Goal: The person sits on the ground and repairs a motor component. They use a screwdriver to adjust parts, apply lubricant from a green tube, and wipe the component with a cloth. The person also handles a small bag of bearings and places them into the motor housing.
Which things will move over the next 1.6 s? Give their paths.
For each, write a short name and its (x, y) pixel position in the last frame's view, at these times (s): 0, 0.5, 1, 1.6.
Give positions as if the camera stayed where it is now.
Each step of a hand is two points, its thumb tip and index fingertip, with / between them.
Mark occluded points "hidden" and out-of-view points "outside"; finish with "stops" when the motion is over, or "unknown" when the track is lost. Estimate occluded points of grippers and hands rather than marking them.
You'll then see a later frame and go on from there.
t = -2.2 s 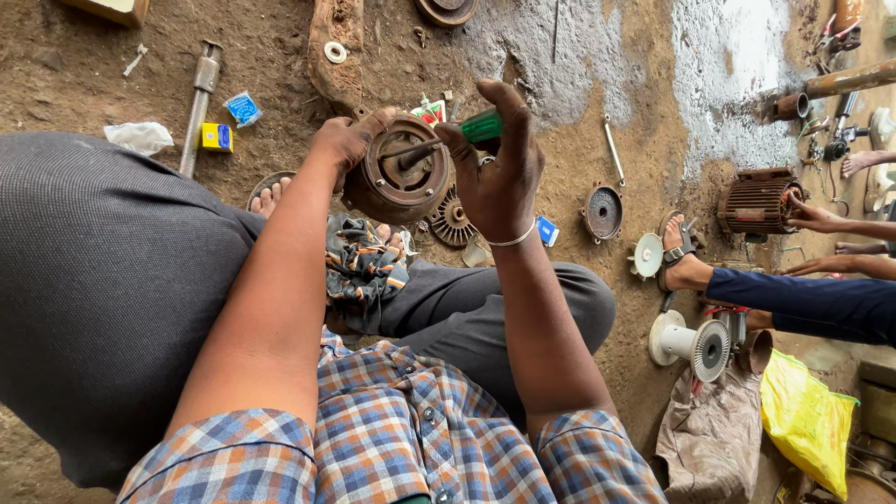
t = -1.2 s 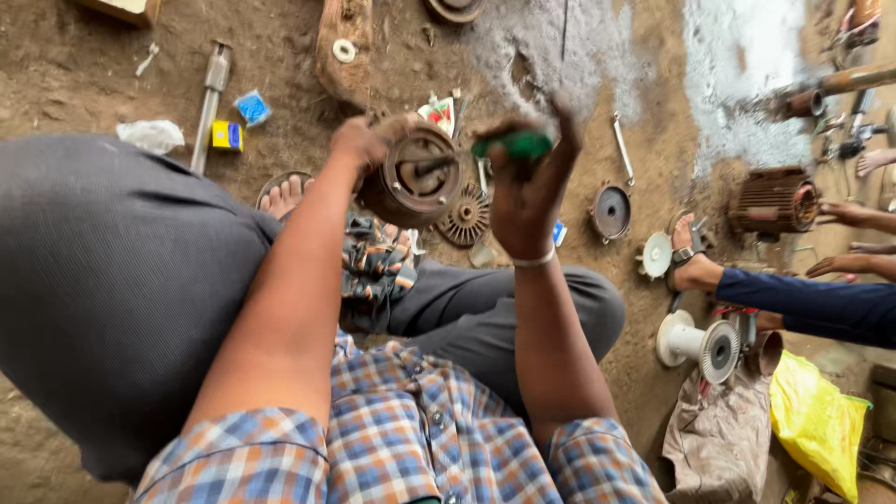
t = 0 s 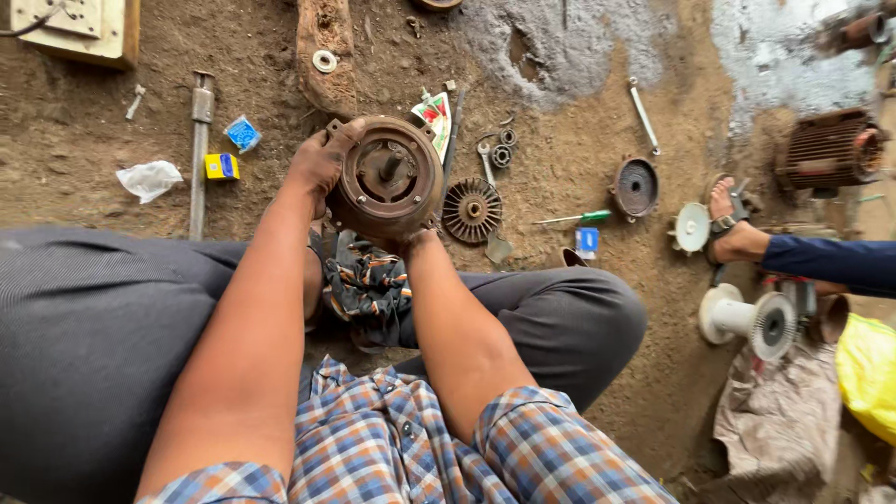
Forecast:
motor rotor with shaft and rusty end cover: (386, 178) (369, 179) (439, 102) (387, 157)
left hand: (358, 120)/(339, 132) (319, 110)/(345, 126) outside (345, 78)/(391, 105)
right hand: (367, 182)/(356, 168) (380, 142)/(358, 136) (535, 52)/(508, 14) (474, 119)/(431, 100)

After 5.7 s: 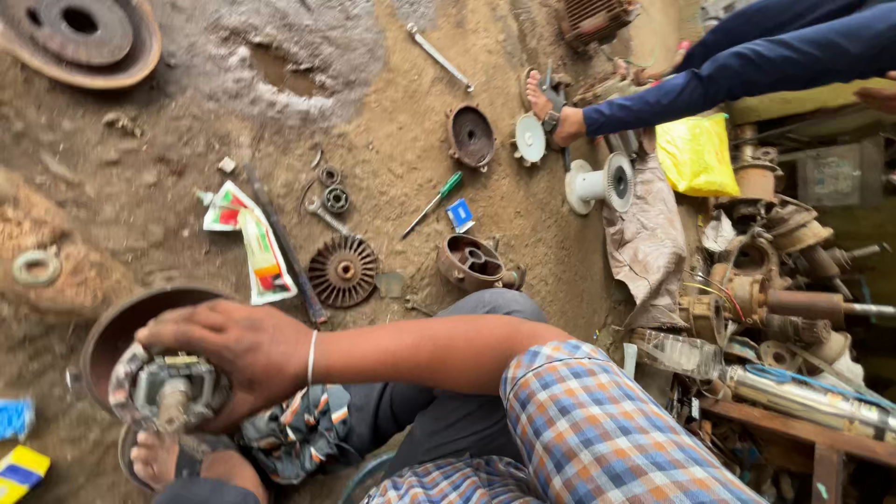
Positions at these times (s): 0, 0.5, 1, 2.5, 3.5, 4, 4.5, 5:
motor rotor with shaft and rusty end cover: (165, 372) (282, 427) (314, 434) stops
dark orange-striped cloth rag: (297, 431) (297, 431) (309, 423) (373, 279) (322, 323) (338, 349) (330, 319) (340, 331)
small black flanged collar disc: hidden (214, 209) (241, 267) (222, 261) (252, 290) (247, 286) (253, 271) (229, 261)
right hand: (207, 427)/(148, 334) (233, 409)/(214, 307) (287, 391)/(281, 352) (379, 206)/(350, 195) (280, 315)/(274, 281) (326, 266)/(288, 257) (304, 296)/(293, 278) (322, 272)/(298, 254)

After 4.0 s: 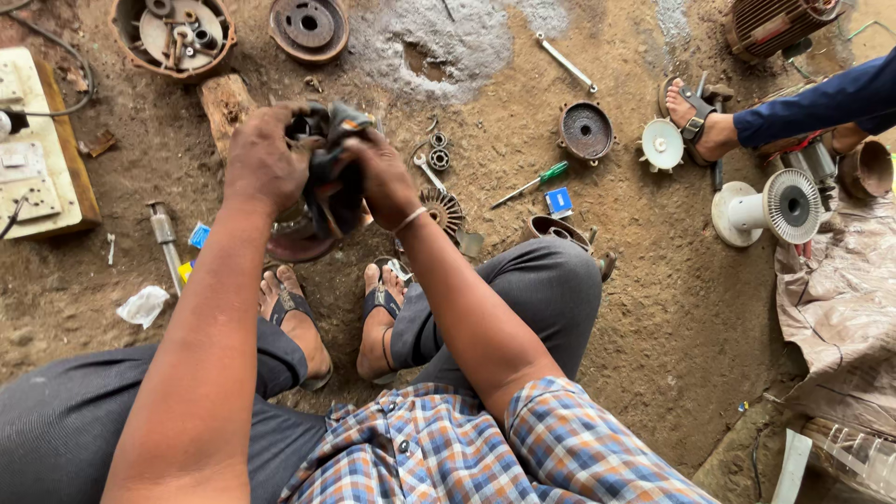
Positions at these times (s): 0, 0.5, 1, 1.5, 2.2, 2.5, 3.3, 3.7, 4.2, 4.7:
dark orange-striped cloth rag: (336, 165) (337, 142) (345, 158) (343, 136) (327, 143) (359, 158) (345, 158) (349, 144) (324, 149) (368, 140)
small black flanged collar disc: (305, 129) (322, 137) (304, 118) (323, 121) (310, 122) (308, 110) (330, 134) (329, 140) (324, 129) (319, 119)
left hand: (314, 141)/(303, 114) (306, 147)/(314, 127) (309, 143)/(285, 122) (333, 128)/(317, 103) (296, 134)/(300, 105) (289, 96)/(274, 101) (336, 154)/(332, 100) (336, 153)/(329, 101) (312, 121)/(294, 111) (305, 96)/(308, 101)
right hand: (363, 132)/(343, 125) (346, 157)/(345, 145) (365, 144)/(352, 127) (357, 133)/(357, 123) (337, 136)/(326, 123) (392, 119)/(362, 113) (352, 122)/(349, 125) (357, 125)/(343, 125) (332, 126)/(329, 107) (384, 104)/(356, 99)

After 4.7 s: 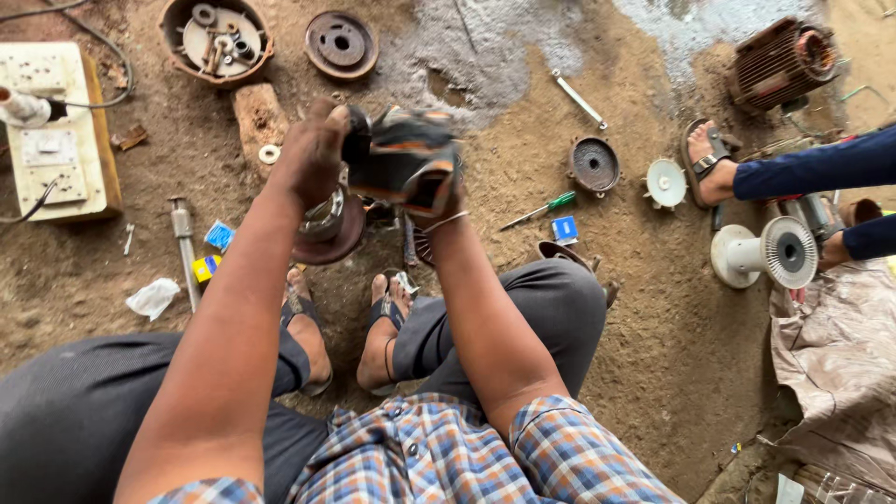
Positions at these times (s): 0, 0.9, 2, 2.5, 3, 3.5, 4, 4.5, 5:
dark orange-striped cloth rag: (403, 158) (361, 151) (362, 157) (365, 158) (343, 155) (329, 166) (359, 273) (355, 310) (355, 310)
small black flanged collar disc: (351, 134) (339, 134) (340, 119) (338, 110) (334, 126) (331, 141) (327, 157) (343, 146) (359, 136)
left hand: (342, 113)/(342, 117) (336, 118)/(339, 120) (345, 111)/(337, 82) (357, 108)/(337, 98) (294, 119)/(296, 118) (318, 146)/(316, 116) (330, 128)/(327, 127) (342, 128)/(334, 122) (328, 124)/(320, 102)
right hand: (416, 127)/(389, 120) (368, 150)/(358, 135) (362, 123)/(354, 130) (358, 134)/(355, 133) (335, 149)/(327, 136) (316, 134)/(307, 139) (313, 335)/(310, 313) (357, 112)/(351, 116) (408, 105)/(376, 108)

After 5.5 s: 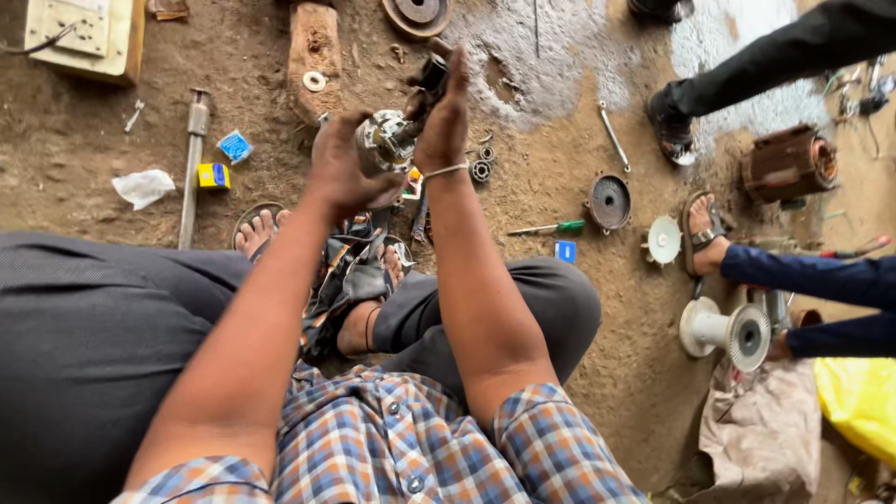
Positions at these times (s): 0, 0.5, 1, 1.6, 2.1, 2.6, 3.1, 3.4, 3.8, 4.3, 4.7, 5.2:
motor rotor with shaft and rusty end cover: (381, 147) (356, 156) (352, 153) (351, 149) (351, 148) (351, 151) (348, 147) (334, 146) (344, 141) stops
small black flanged collar disc: (435, 76) (414, 77) (403, 84) (401, 83) (426, 92) (395, 100) (390, 111) (391, 104) (415, 101) (421, 102) (422, 106) (427, 96)
left hand: (393, 177)/(363, 107) (385, 166)/(364, 119) (384, 174)/(358, 118) (387, 174)/(356, 114) (381, 164)/(353, 111) (387, 164)/(363, 113) (391, 153)/(370, 106) (389, 146)/(372, 107) (388, 121)/(402, 88) (401, 118)/(412, 88) (402, 121)/(414, 92) (396, 109)/(410, 72)
right hand: (462, 57)/(428, 45) (451, 57)/(405, 42) (442, 58)/(393, 40) (437, 55)/(388, 37) (458, 80)/(435, 44) (394, 136)/(383, 62) (400, 144)/(367, 82) (401, 134)/(368, 77) (425, 127)/(396, 76) (431, 131)/(410, 78) (429, 139)/(408, 82) (437, 146)/(424, 53)

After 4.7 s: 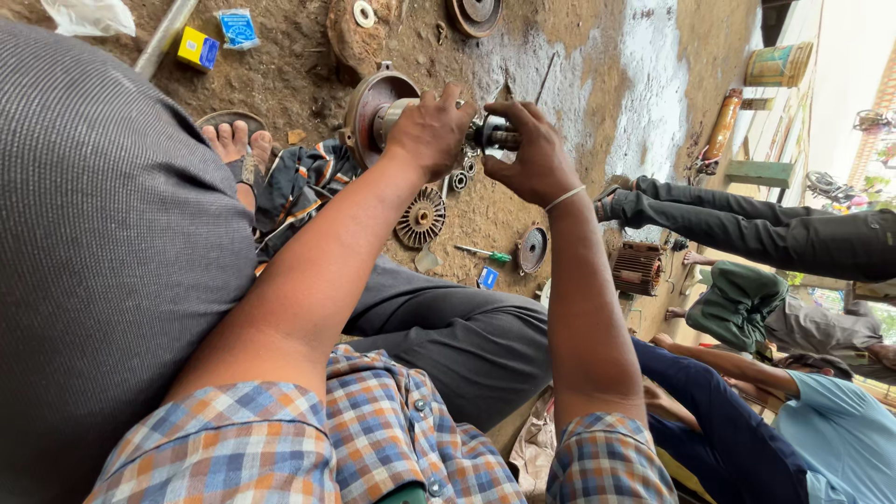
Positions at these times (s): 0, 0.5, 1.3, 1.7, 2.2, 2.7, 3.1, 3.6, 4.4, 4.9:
motor rotor with shaft and rusty end cover: (403, 126) (401, 118) (411, 113) (411, 108) (408, 115) (404, 106) (405, 110) (396, 116) (374, 143) (371, 137)
small black flanged collar disc: (491, 133) (492, 124) (486, 113) (482, 107) (486, 121) (485, 115) (480, 116) (438, 110) (397, 110) (388, 104)
left hand: (445, 124)/(465, 103) (444, 109)/(470, 84) (427, 109)/(463, 79) (455, 139)/(460, 70) (434, 118)/(463, 90) (432, 113)/(460, 83) (438, 128)/(470, 77) (438, 102)/(430, 66) (384, 89)/(387, 66) (379, 82)/(377, 65)
right hand: (482, 163)/(489, 106) (482, 171)/(507, 86) (461, 139)/(466, 123) (460, 137)/(474, 111) (457, 143)/(473, 96) (501, 120)/(490, 104) (498, 121)/(481, 114) (461, 123)/(466, 90) (421, 128)/(429, 96) (415, 120)/(419, 95)

